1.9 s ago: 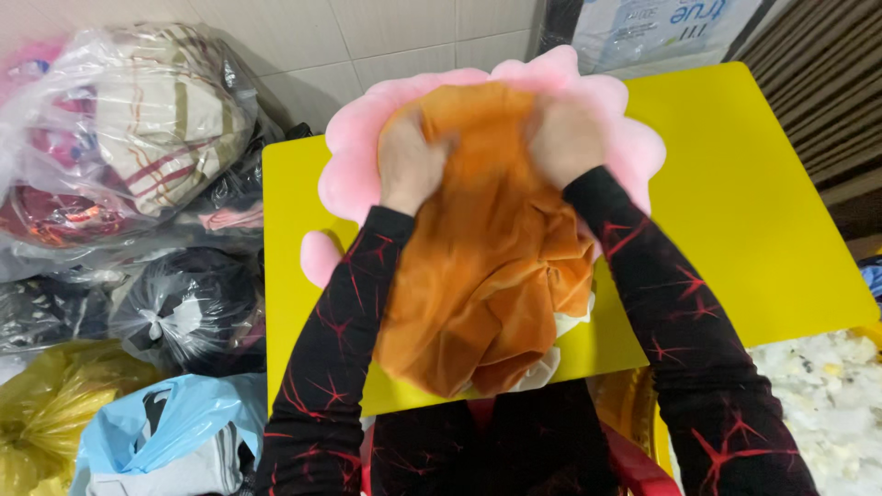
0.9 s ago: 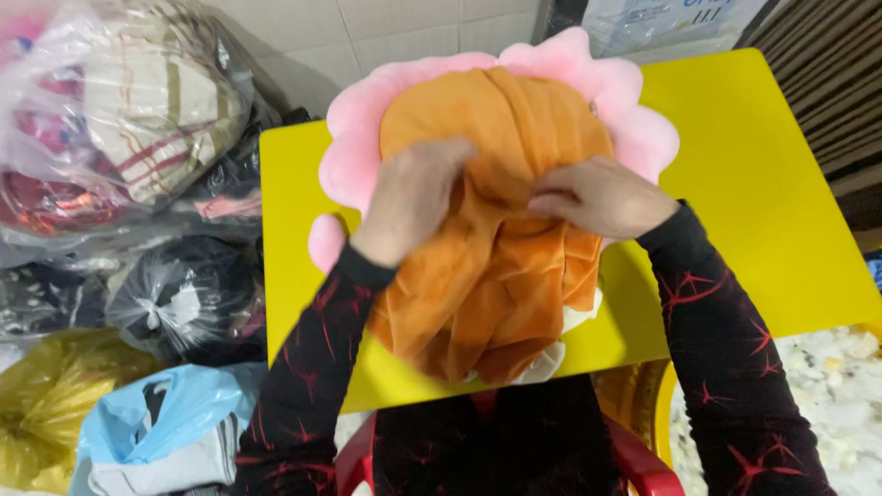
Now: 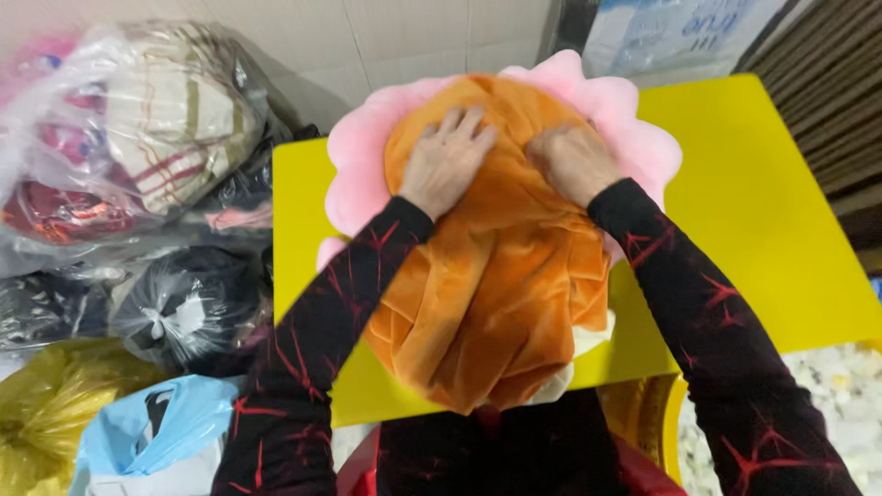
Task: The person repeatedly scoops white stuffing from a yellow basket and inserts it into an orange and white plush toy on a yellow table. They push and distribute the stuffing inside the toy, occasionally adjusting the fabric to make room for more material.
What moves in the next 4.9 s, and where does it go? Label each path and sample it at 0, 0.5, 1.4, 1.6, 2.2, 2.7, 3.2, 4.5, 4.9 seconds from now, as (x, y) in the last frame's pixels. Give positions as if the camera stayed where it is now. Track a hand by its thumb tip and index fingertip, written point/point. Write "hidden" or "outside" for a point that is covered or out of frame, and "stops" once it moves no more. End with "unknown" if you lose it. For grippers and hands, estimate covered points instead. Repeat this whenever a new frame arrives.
orange and white plush lion with pink mane: (496, 227) (489, 219) (491, 223) (485, 229) (488, 206) (476, 199) (460, 210) (495, 218) (485, 208)
left hand: (473, 143)/(483, 124) (452, 170)/(422, 143) (437, 171)/(447, 150) (490, 314)/(474, 283) (344, 137)/(337, 137) (441, 290)/(438, 276) (290, 143)/(282, 121) (444, 220)/(428, 201) (524, 298)/(515, 271)
right hand: (549, 161)/(542, 160) (519, 168)/(533, 151) (565, 145)/(563, 146) (588, 211)/(605, 202) (662, 183)/(665, 175) (606, 220)/(599, 185) (566, 119)/(577, 79) (573, 282)/(565, 265) (653, 337)/(656, 308)

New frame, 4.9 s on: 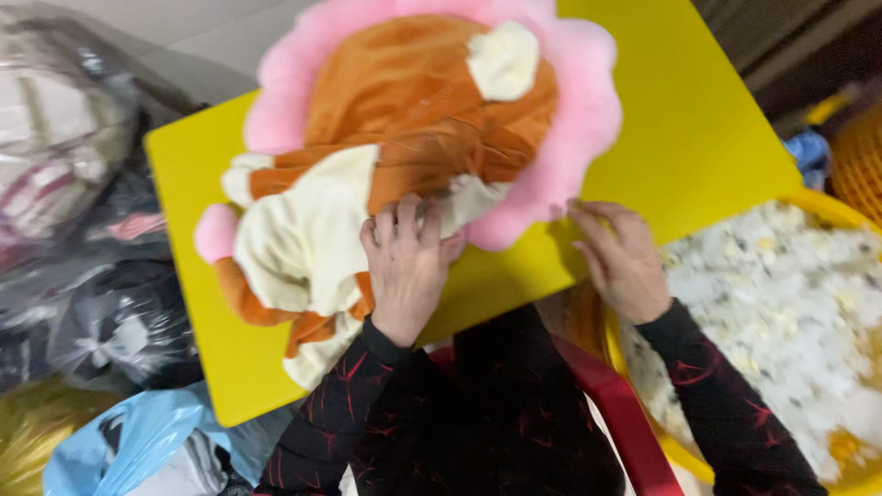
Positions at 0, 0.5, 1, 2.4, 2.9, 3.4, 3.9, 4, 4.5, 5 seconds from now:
orange and white plush lion with pink mane: (413, 158) (362, 159) (362, 159) (401, 168) (397, 168) (417, 171) stops
small handful of white stuffing: hidden hidden (688, 319) (397, 195) (430, 220) stops
large handful of white stuffing: hidden hidden hidden hidden hidden hidden hidden hidden (736, 294) (753, 338)
left hand: (446, 236)/(431, 211) (559, 259)/(561, 227) (700, 332)/(703, 314) (383, 245)/(385, 216) (337, 206)/(326, 182) (626, 305)/(637, 293) (629, 287)/(638, 269) (634, 286)/(640, 267) (747, 308)/(736, 273) (739, 321)/(741, 313)
right hand: (580, 248)/(576, 218) (733, 378)/(743, 359) (699, 290)/(715, 271) (419, 222)/(394, 207) (422, 247)/(412, 242) (729, 273)/(735, 257) (673, 256)/(692, 248) (695, 260)/(715, 250) (752, 322)/(751, 299) (799, 342)/(812, 312)

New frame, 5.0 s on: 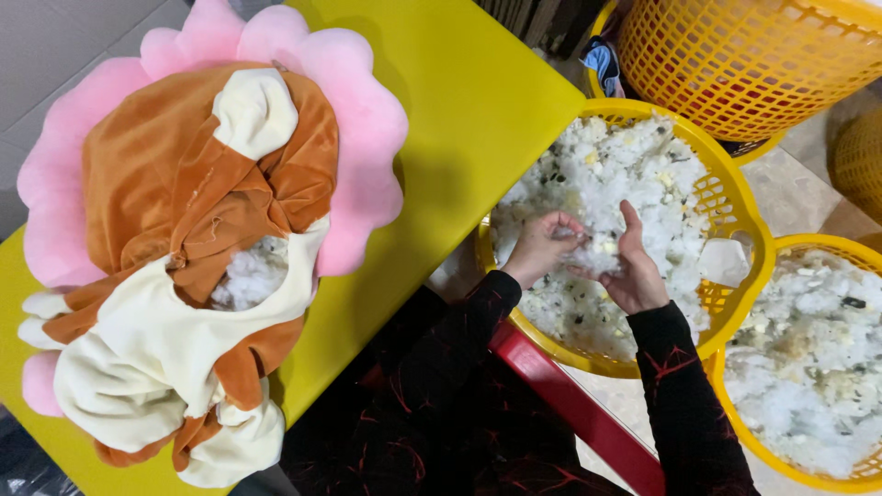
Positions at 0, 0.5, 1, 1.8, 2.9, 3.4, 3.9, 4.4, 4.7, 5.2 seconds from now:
orange and white plush lion with pink mane: (204, 237) (204, 237) (204, 237) (207, 224) (208, 223) (189, 227) (181, 249) (189, 245) (179, 231) (150, 230)
large handful of white stuffing: (595, 248) (603, 250) (291, 227) (251, 285) (217, 276) (130, 291) outside stops
left hand: (579, 239)/(577, 232) (601, 232)/(593, 233) (324, 288)/(235, 246) (254, 341)/(237, 358) (158, 274)/(144, 266) (262, 274)/(221, 246) (187, 346)/(119, 303) (191, 351)/(105, 306) (55, 358)/(26, 335) outside
right hand: (619, 239)/(626, 207) (613, 264)/(619, 222) (342, 248)/(305, 194) (269, 316)/(273, 293) (230, 207)/(194, 188) (196, 208)/(171, 165) (237, 282)/(203, 271) (247, 247)/(173, 215) (232, 159)/(214, 138) (115, 51)/outside

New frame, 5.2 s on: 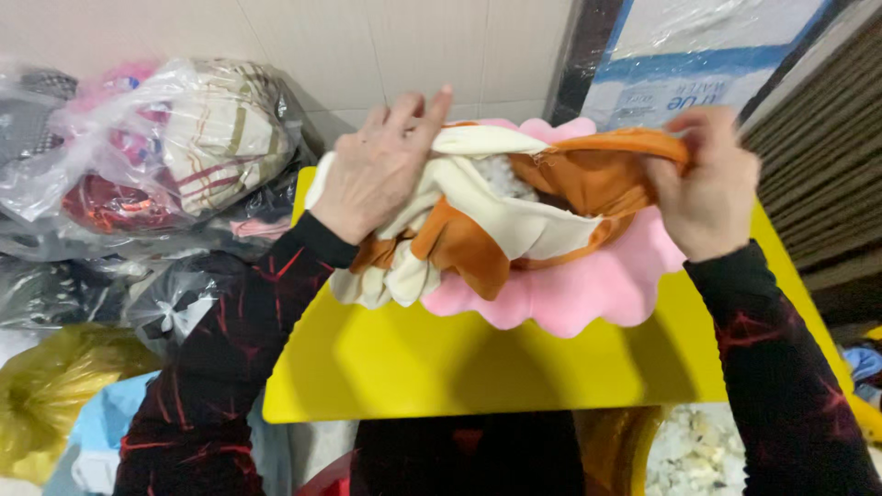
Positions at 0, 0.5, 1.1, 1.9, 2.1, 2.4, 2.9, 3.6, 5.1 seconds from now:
orange and white plush lion with pink mane: (517, 220) (519, 209) (500, 237) (506, 209) (504, 211) (506, 206) (505, 196) (527, 215) (533, 218)
left hand: (417, 143)/(439, 88) (435, 131)/(411, 122) (450, 350)/(437, 288) (367, 227)/(374, 202) (384, 215)/(384, 194) (425, 242)/(399, 185) (366, 158)/(379, 111) (455, 110)/(466, 82) (470, 198)/(460, 109)
right hand: (649, 135)/(679, 110) (654, 143)/(656, 129) (542, 292)/(563, 259) (515, 290)/(514, 260) (560, 263)/(563, 223) (562, 233)/(578, 183) (610, 214)/(603, 184) (626, 252)/(613, 241) (616, 120)/(617, 124)

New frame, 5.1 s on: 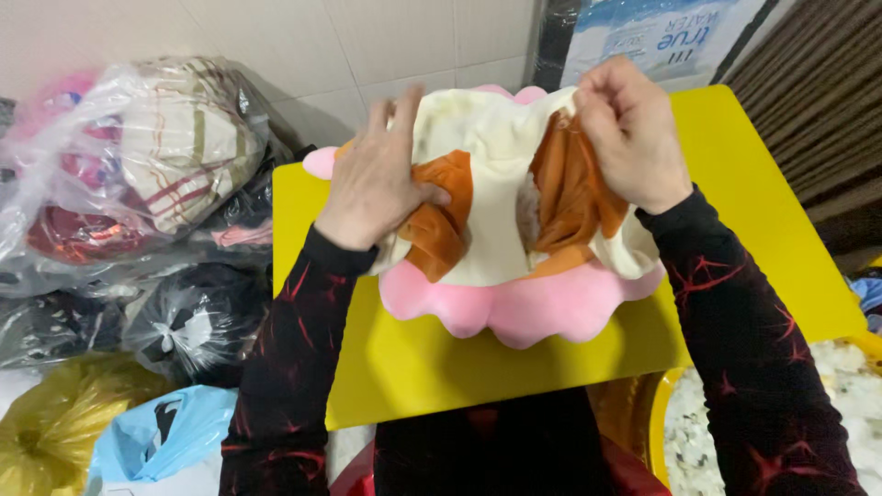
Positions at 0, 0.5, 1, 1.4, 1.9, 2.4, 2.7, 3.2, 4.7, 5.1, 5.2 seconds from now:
orange and white plush lion with pink mane: (510, 214) (502, 207) (514, 204) (498, 217) (487, 257) (481, 252) (494, 257) (494, 255) (486, 243) (490, 212) (484, 219)
left hand: (441, 199)/(418, 104) (424, 146)/(425, 115) (435, 170)/(419, 139) (387, 251)/(389, 206) (451, 458)/(439, 408) (421, 364)/(351, 310) (369, 323)/(345, 296) (484, 396)/(436, 342) (361, 320)/(367, 305) (367, 127)/(356, 93) (374, 151)/(354, 130)
right hand: (587, 99)/(589, 103) (544, 278)/(572, 212) (632, 191)/(626, 176) (611, 249)/(604, 218) (519, 356)/(521, 341) (490, 359)/(496, 337) (520, 324)/(512, 308) (519, 313)/(512, 301) (539, 387)/(527, 361) (614, 179)/(614, 139) (599, 195)/(605, 175)

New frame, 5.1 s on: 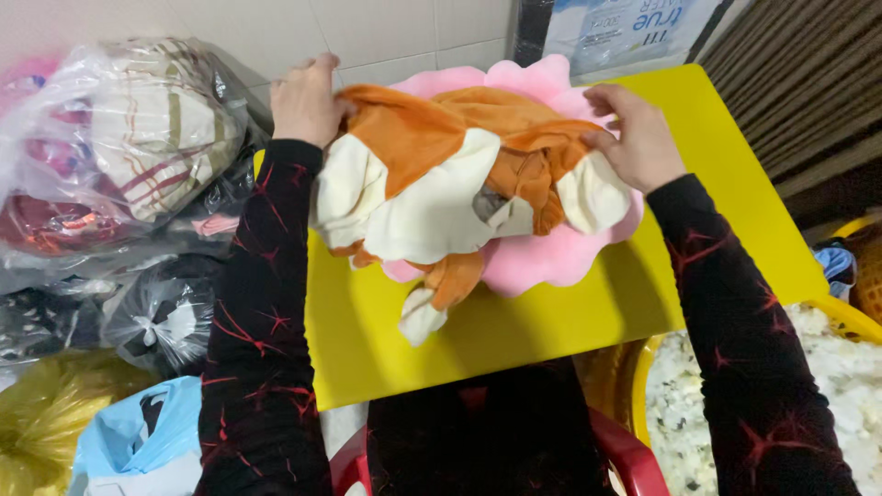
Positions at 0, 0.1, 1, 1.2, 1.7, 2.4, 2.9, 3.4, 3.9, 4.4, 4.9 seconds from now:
orange and white plush lion with pink mane: (471, 179) (465, 185) (499, 188) (496, 190) (502, 181) (504, 159) (512, 170) (512, 170) (504, 131) (499, 200) (497, 203)
left hand: (347, 97)/(335, 62) (356, 120)/(335, 98) (376, 116)/(362, 121) (427, 224)/(399, 236) (428, 133)/(420, 123) (418, 99)/(411, 87) (448, 117)/(426, 100) (439, 109)/(430, 98) (385, 67)/(381, 72) (378, 274)/(369, 264) (422, 197)/(422, 153)
right hand: (588, 143)/(587, 104) (574, 159)/(579, 139) (575, 201)/(585, 190) (572, 200)/(572, 180) (595, 172)/(601, 149) (608, 116)/(616, 75) (589, 132)/(639, 69) (591, 154)/(641, 96) (635, 96)/(674, 35) (630, 236)/(667, 185) (591, 270)/(625, 196)

